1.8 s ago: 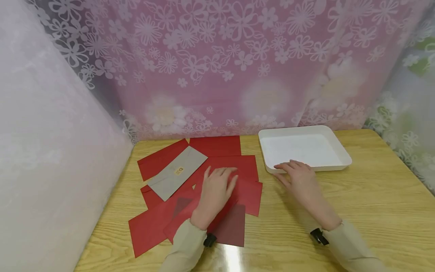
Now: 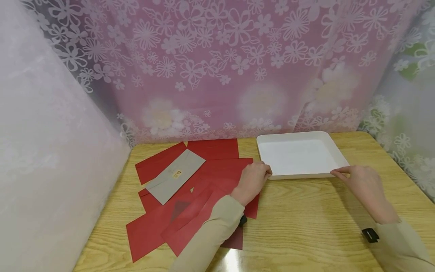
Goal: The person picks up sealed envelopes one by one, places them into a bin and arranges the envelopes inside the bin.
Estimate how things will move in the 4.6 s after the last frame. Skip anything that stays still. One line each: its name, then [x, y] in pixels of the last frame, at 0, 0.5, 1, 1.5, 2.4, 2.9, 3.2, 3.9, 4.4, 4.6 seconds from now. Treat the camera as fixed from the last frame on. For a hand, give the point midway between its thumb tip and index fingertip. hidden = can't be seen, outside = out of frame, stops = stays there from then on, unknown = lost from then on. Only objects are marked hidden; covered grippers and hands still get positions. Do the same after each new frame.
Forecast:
white plastic tray: [302, 155] [304, 160] [306, 165] [306, 170] [303, 178] stops
left hand: [275, 175] [276, 181] [276, 188] [275, 193] [271, 203] [270, 206] [270, 205] [261, 194] [204, 181] [192, 192]
right hand: [336, 170] [338, 177] [343, 185] [344, 192] [339, 202] [337, 205] [334, 206] [339, 205] stops

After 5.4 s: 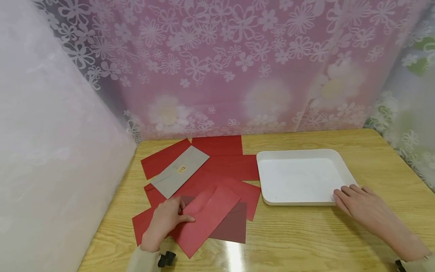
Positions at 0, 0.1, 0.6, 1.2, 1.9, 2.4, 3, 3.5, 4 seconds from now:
red envelope: [205, 214] [205, 212] [204, 191] [231, 169] [299, 155] [301, 181] stops
left hand: [194, 215] [194, 212] [192, 184] [219, 159] [281, 146] [291, 165] [285, 168] [266, 157] [226, 172]

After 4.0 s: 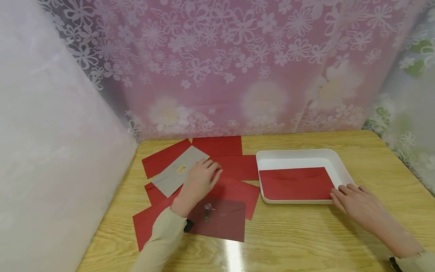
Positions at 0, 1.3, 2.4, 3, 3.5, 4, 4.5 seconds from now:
maroon envelope with flower emblem: [208, 218] [207, 216] [217, 181] [259, 157] [296, 151] [301, 182] [298, 185]
left hand: [226, 171] [206, 204] [211, 169] [248, 145] [285, 144] [295, 166] [288, 160]

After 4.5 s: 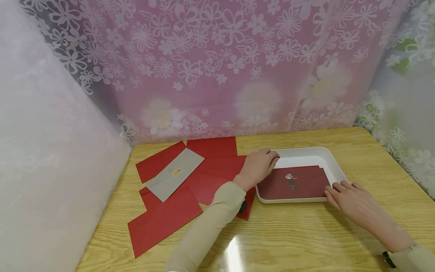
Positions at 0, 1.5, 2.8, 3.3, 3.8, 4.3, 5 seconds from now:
gray envelope with gold seal: [175, 174] [175, 174] [176, 170] [174, 168] [185, 163] [216, 157] [281, 151]
left hand: [282, 159] [177, 162] [168, 167] [163, 159] [175, 153] [204, 145] [261, 140]

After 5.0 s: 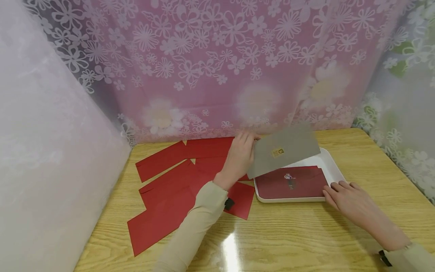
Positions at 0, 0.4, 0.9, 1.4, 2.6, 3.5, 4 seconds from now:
gray envelope with gold seal: [281, 151] [292, 174] [293, 183] stops
left hand: [261, 140] [279, 161] [279, 167] [257, 153] [186, 167] [162, 195] [165, 212]

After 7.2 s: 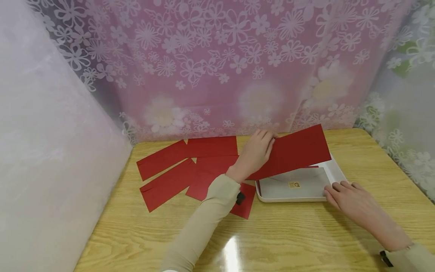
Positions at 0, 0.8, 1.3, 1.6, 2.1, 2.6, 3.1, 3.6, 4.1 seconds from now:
red envelope: [289, 153] [294, 182] stops
red envelope: [205, 187] [205, 187] [205, 187] [205, 187] [205, 187] [223, 196] [221, 197] [220, 195] [219, 170]
left hand: [281, 140] [287, 166] [273, 153] [252, 151] [225, 169] [223, 184] [221, 188] [220, 180] [220, 160]

